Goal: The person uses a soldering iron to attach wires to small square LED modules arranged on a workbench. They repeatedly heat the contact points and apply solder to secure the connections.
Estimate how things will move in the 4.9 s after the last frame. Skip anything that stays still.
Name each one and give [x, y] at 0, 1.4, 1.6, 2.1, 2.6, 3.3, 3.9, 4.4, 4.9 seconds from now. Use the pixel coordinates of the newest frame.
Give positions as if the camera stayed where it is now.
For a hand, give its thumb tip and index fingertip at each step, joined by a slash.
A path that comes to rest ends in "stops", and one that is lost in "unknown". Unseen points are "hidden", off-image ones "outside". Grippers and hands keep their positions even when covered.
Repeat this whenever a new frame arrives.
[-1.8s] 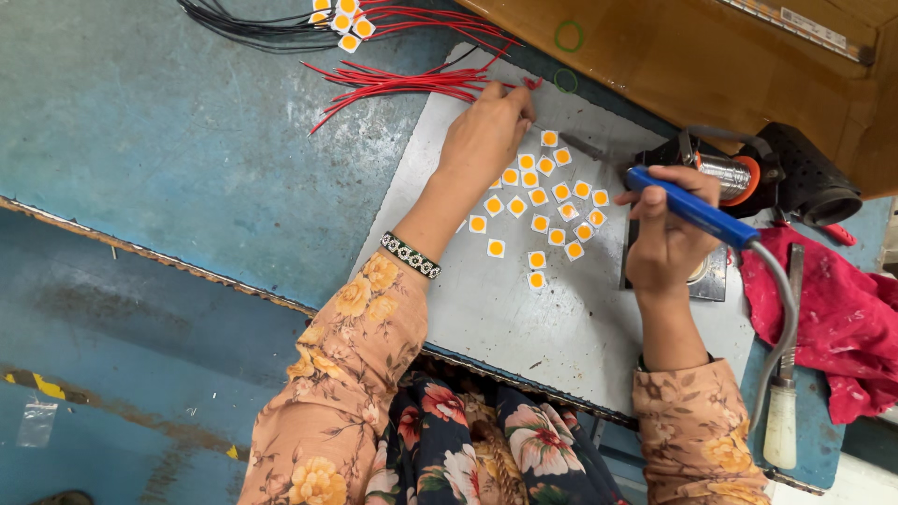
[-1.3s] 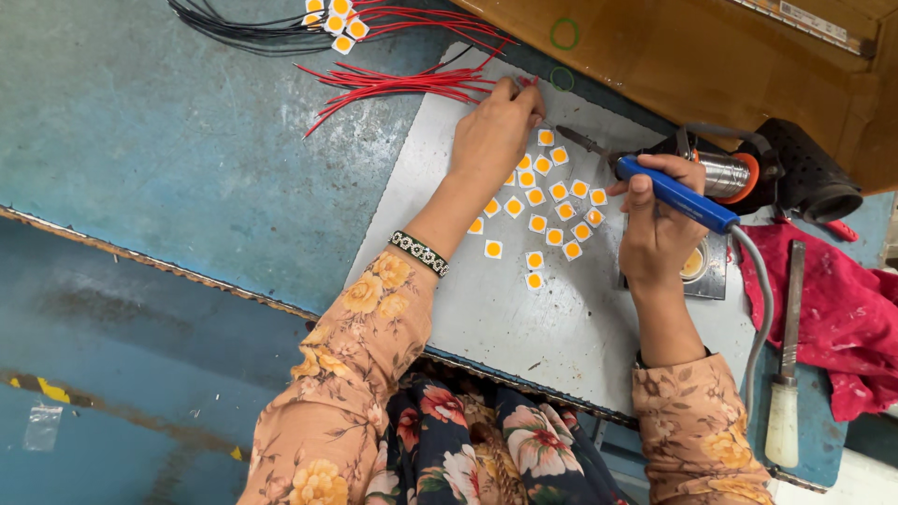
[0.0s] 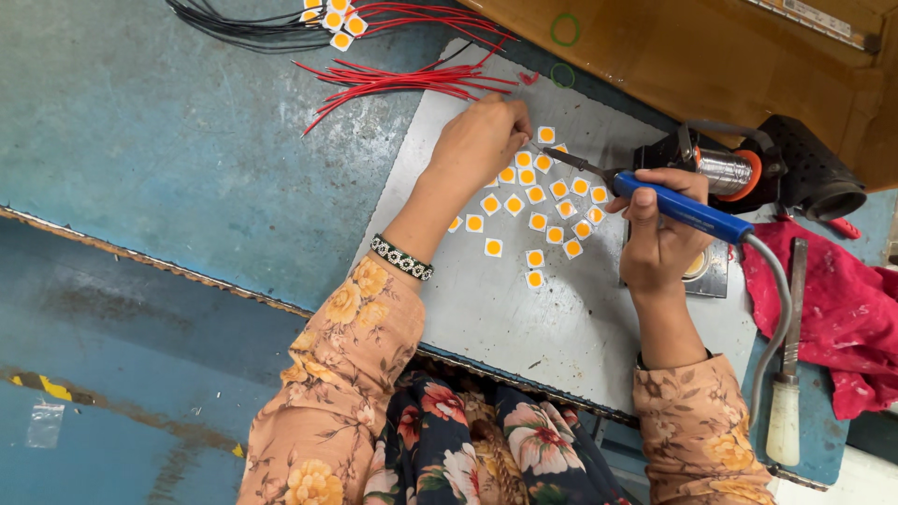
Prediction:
blue soldering iron: [659, 198] [661, 205] [679, 209] [667, 210] [651, 216] [653, 196] [636, 196] [626, 200] [667, 207]
short piece of solder wire: [535, 146] [538, 143] [538, 149] [536, 164] [538, 164] [508, 142] [509, 148] [511, 149] hidden
left hand: [524, 136]/[520, 132] [526, 139]/[522, 134] [524, 147]/[522, 143] [524, 155]/[525, 151] [527, 156]/[527, 149] [492, 131]/[502, 128] [491, 140]/[495, 138] [493, 142]/[499, 135] [506, 149]/[516, 128]
right hand: [639, 187]/[646, 177] [638, 196]/[650, 182] [662, 198]/[665, 187] [649, 199]/[652, 189] [632, 205]/[641, 195] [637, 188]/[644, 175] [620, 185]/[626, 175] [607, 194]/[615, 180] [655, 200]/[655, 189]

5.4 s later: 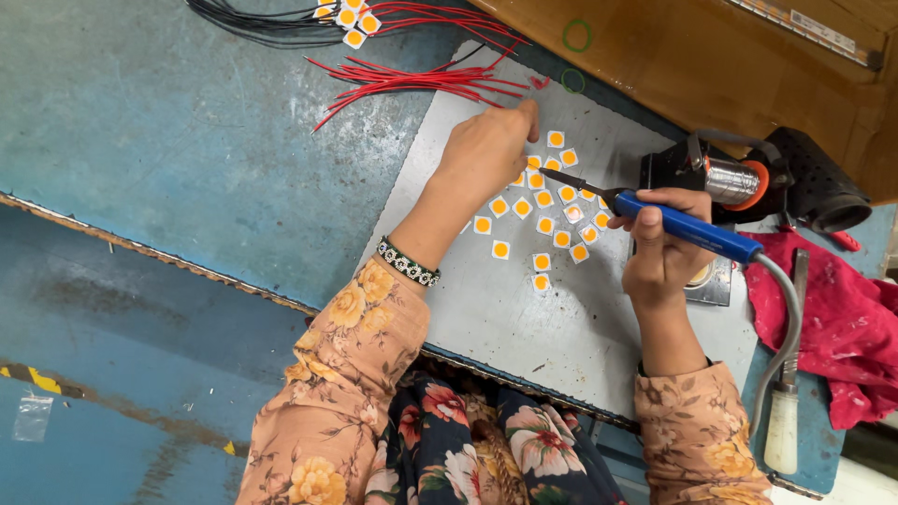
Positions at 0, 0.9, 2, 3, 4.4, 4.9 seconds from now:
blue soldering iron: [661, 217] [676, 219] [651, 238] [664, 222] [640, 226] [698, 230]
left hand: [515, 150]/[525, 130] [513, 163]/[527, 153] [521, 166]/[536, 149] [483, 150]/[495, 136] [499, 143]/[513, 130] [527, 166]/[541, 150]
right hand: [648, 211]/[651, 197] [665, 207]/[661, 203] [635, 228]/[641, 215] [653, 214]/[654, 202] [626, 220]/[634, 206] [691, 220]/[685, 212]

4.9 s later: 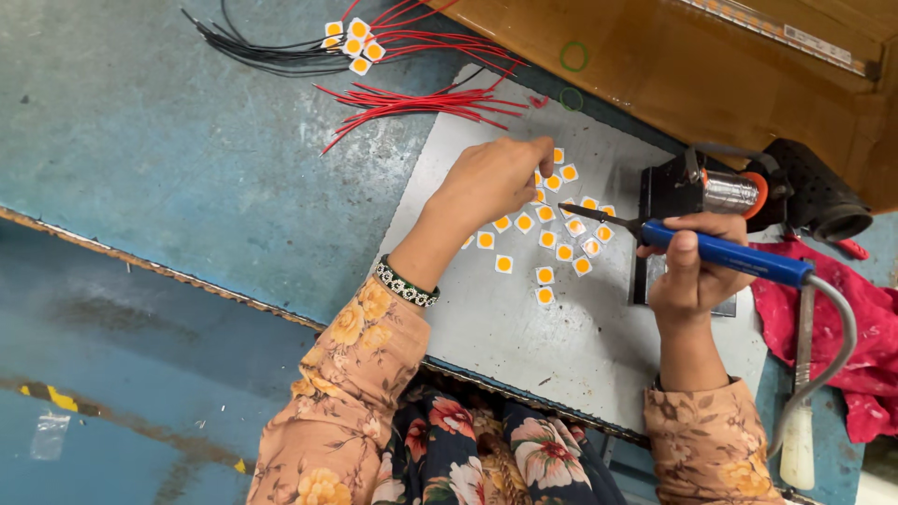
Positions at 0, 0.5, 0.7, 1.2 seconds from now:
blue soldering iron: [696, 244] [685, 248] [678, 254] [689, 261]
right hand: [688, 235]/[683, 227] [673, 238]/[669, 229] [658, 244]/[659, 235] [674, 251]/[676, 237]

